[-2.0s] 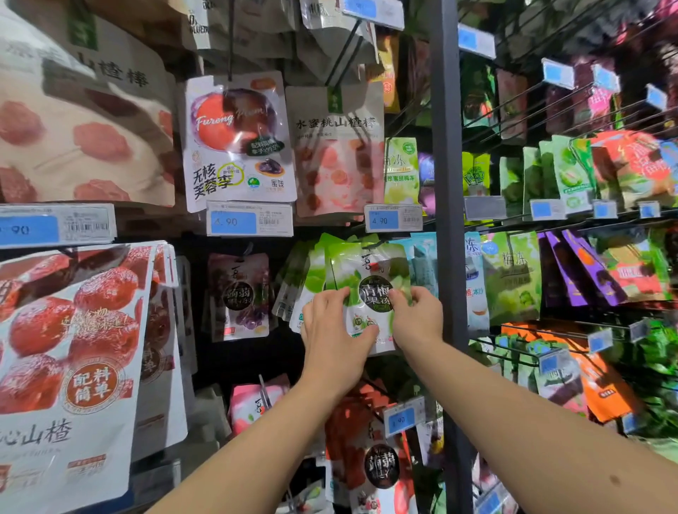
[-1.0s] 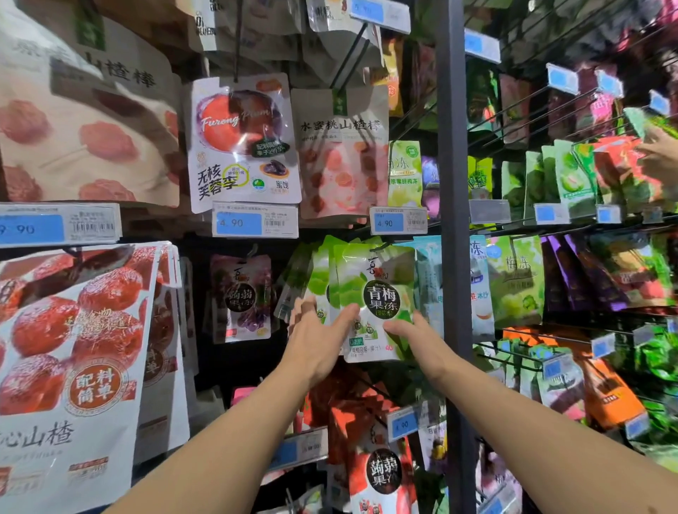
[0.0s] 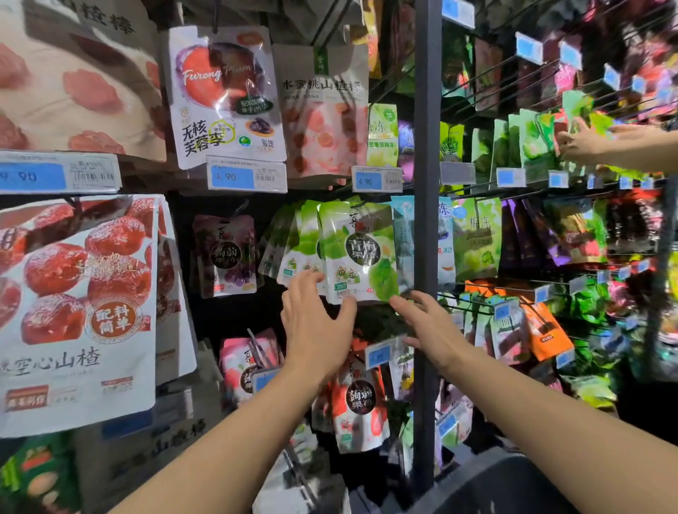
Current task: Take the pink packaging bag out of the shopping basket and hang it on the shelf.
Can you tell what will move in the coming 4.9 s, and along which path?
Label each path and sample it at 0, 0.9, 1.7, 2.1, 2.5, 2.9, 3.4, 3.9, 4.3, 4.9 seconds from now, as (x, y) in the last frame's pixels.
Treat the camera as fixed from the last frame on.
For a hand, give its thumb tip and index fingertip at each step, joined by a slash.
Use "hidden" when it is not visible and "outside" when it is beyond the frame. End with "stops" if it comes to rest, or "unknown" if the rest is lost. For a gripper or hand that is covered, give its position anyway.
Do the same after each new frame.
left hand: (353, 304)/(331, 284) outside outside outside outside outside outside outside outside outside
right hand: (392, 296)/(405, 292) outside outside outside outside outside outside outside outside outside

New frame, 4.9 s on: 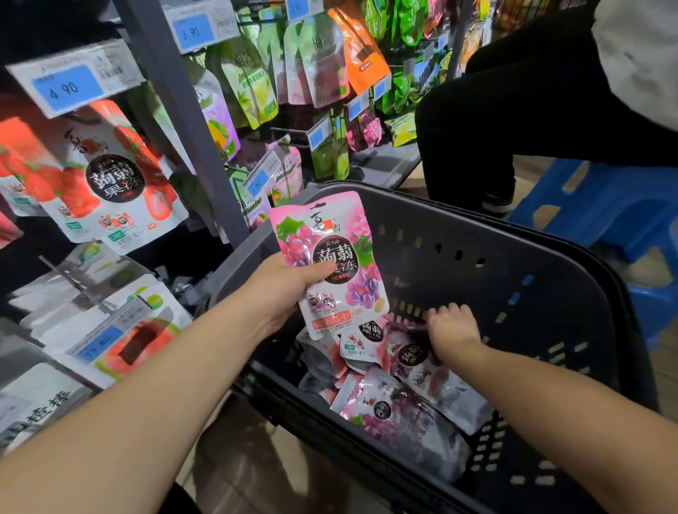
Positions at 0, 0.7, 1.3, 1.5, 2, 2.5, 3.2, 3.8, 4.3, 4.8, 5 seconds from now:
pink grape jelly pouch: (332, 263) (316, 271) (309, 274) (282, 229) (265, 210) (249, 206) hidden hidden hidden hidden hidden
pink grape jelly pouch: (415, 326) (410, 258) (372, 255) (343, 265) (333, 253) (318, 251) (295, 252) (152, 397) outside outside outside
pink grape jelly pouch: (432, 376) (432, 376) (432, 376) (432, 376) (432, 376) (421, 372) (429, 323) (311, 316) (95, 417) outside outside
left hand: (334, 269)/(332, 257) (320, 272)/(319, 259) (314, 234)/(337, 244) (344, 246)/(349, 257) (331, 247)/(329, 244) (318, 245)/(313, 243) (291, 242)/(285, 241) (199, 334)/(205, 334) outside outside outside
right hand: (439, 329)/(437, 311) (436, 266)/(425, 269) (393, 273)/(383, 266) (384, 282)/(371, 277) (425, 340)/(432, 339) (422, 387)/(431, 364) (437, 320)/(439, 312) (328, 313)/(319, 298) (68, 382)/(147, 336) (35, 323)/(61, 313) outside

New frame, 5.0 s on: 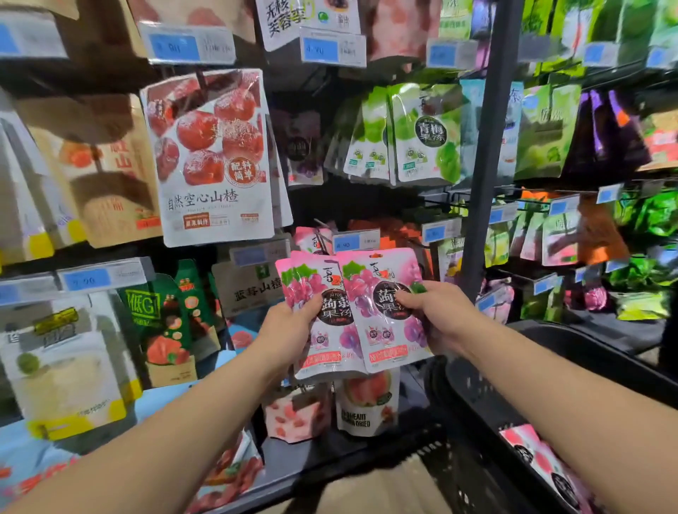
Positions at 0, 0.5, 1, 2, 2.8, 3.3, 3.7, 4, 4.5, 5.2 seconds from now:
pink grape jelly pouch: hidden (257, 193) (209, 107) (175, 88) (180, 84) (186, 82) (194, 75) (204, 81) (260, 96) (254, 150)
pink grape jelly pouch: (326, 316) (328, 233) (284, 137) (251, 110) (261, 108) (272, 110) (277, 107) (284, 116) (333, 123) (333, 125)
pink grape jelly pouch: (388, 307) (378, 216) (351, 143) (331, 138) (308, 146) (306, 147) (310, 140) (315, 133) hidden hidden
left hand: (321, 296)/(321, 321) (300, 221)/(310, 244) (261, 150)/(265, 186) (236, 129)/(239, 163) (237, 124)/(243, 160) (247, 125)/(253, 153) (251, 120)/(258, 155) (258, 127)/(260, 165) (310, 131)/(304, 164) (253, 121)/(245, 153)
right hand: (392, 298)/(392, 300) (385, 203)/(386, 207) (357, 131)/(363, 140) (338, 157)/(342, 160) (316, 168)/(316, 167) (299, 163)/(313, 172) (301, 166)/(316, 177) (314, 176)/(310, 177) (345, 155)/(349, 166) (348, 130)/(358, 134)

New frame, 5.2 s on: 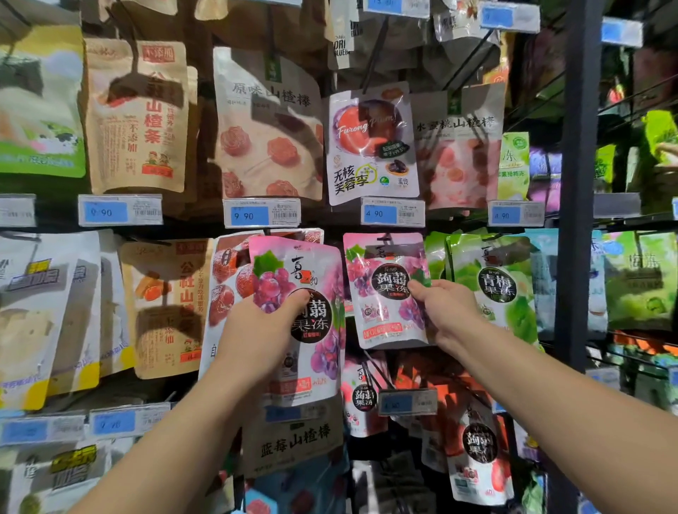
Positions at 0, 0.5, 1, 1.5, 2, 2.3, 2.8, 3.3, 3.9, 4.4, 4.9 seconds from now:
pink grape jelly pouch: (302, 318) (301, 298) (297, 299) (343, 317) (404, 295) (395, 289) (396, 287) (392, 290) (372, 282) (364, 282) (367, 285)
pink grape jelly pouch: (388, 289) (366, 281) (360, 271) (377, 253) hidden hidden hidden hidden hidden hidden hidden
left hand: (305, 288)/(291, 323) (305, 271)/(308, 294) (302, 273)/(302, 290) (346, 289)/(348, 308) (402, 311)/(356, 266) (389, 309)/(364, 263) (393, 300)/(371, 260) (388, 318)/(365, 276) (367, 323)/(346, 286) (353, 318)/(338, 286) (370, 336)/(372, 317)
right hand: (403, 281)/(414, 283) (382, 287)/(382, 289) (363, 288)/(371, 285) (389, 289)/(373, 305) (415, 284)/(421, 288) (408, 278)/(415, 280) (405, 275)/(413, 280) (404, 300)/(428, 281) (383, 320)/(390, 292) (372, 317)/(381, 295) (388, 329)/(378, 327)

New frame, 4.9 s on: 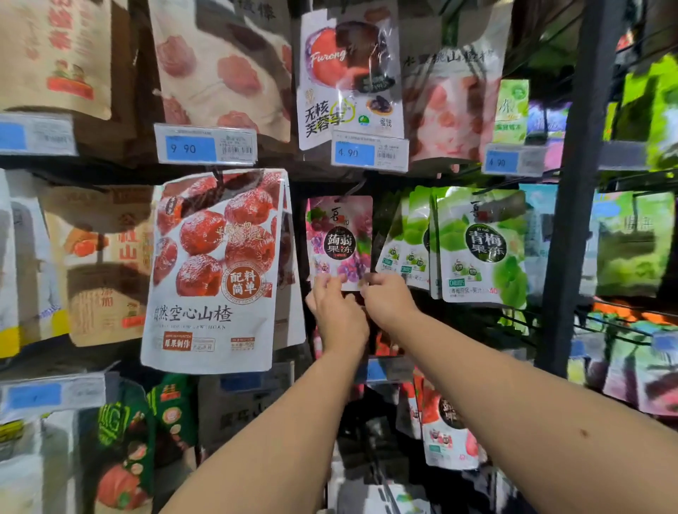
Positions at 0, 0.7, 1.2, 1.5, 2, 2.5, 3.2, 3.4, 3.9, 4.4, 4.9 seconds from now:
pink grape jelly pouch: (339, 242) (335, 266) hidden hidden hidden hidden hidden hidden hidden hidden hidden
left hand: (344, 300)/(347, 280) outside outside outside outside outside outside outside outside outside outside
right hand: (364, 293)/(353, 291) outside outside outside outside outside outside outside outside outside outside

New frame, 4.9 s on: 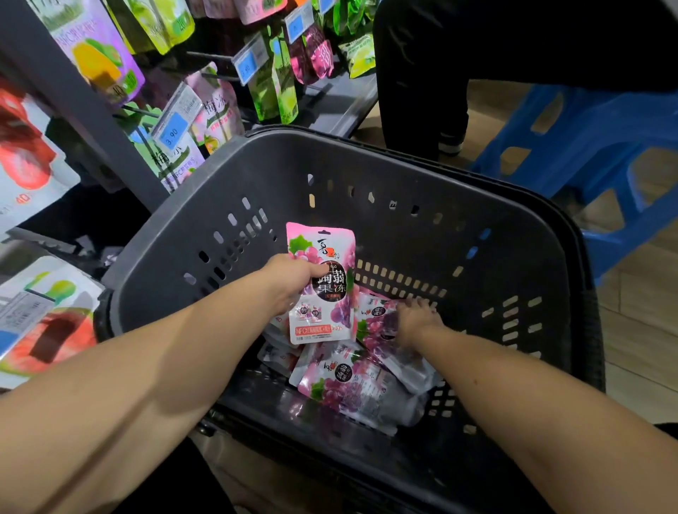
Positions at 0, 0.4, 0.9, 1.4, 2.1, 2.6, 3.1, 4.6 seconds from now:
pink grape jelly pouch: (322, 282) (316, 279) (305, 254) (283, 257) (283, 310) (265, 308) (257, 302) (136, 463)
pink grape jelly pouch: (381, 321) (381, 321) (399, 294) (359, 237) (318, 234) (294, 229) (283, 223) (133, 324)
pink grape jelly pouch: hidden hidden (408, 383) (408, 383) (408, 383) (390, 324) (403, 342) (196, 443)
left hand: (328, 274)/(322, 270) (323, 274)/(319, 268) (310, 239)/(306, 239) (300, 215)/(315, 227) (325, 226)/(317, 221) (303, 216)/(293, 214) (293, 211)/(282, 209) (149, 280)/(171, 254)
right hand: (404, 343)/(404, 302) (405, 345)/(397, 324) (422, 283)/(418, 282) (390, 259)/(371, 237) (362, 225)/(360, 227) (366, 365)/(396, 336) (408, 321)/(411, 310) (268, 247)/(270, 258)

